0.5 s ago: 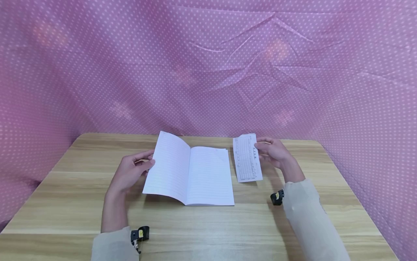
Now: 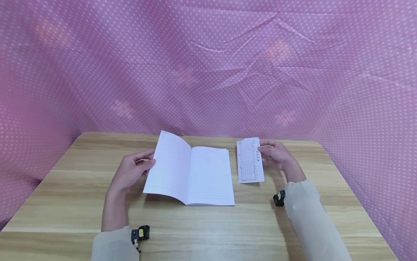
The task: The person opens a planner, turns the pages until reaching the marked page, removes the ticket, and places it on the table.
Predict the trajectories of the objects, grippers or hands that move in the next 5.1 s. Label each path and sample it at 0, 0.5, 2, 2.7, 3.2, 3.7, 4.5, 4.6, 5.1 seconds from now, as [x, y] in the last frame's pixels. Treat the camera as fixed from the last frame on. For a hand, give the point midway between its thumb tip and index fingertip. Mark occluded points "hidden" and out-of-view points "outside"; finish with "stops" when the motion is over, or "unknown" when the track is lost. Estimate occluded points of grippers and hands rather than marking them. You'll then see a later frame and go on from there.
lined paper planner notebook: [190, 174] [190, 173] [190, 173] [190, 173] [192, 172] [200, 172] [212, 176] stops
left hand: [153, 155] [152, 155] [153, 154] [156, 153] [162, 150] [177, 148] [198, 151] [201, 151] [212, 158]
right hand: [254, 146] [256, 150] [258, 155] [259, 153] [260, 150] [258, 148] [256, 148] [255, 148] [251, 147]

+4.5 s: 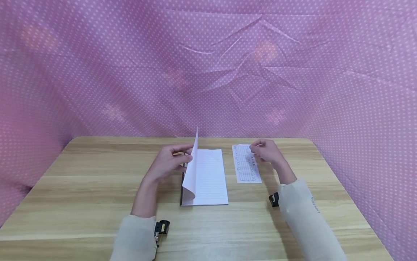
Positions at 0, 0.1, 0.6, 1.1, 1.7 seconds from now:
left hand: [190, 151] [193, 152] [205, 158] [213, 163] [218, 167]
right hand: [247, 147] [247, 147] [242, 146] [241, 146] [239, 146]

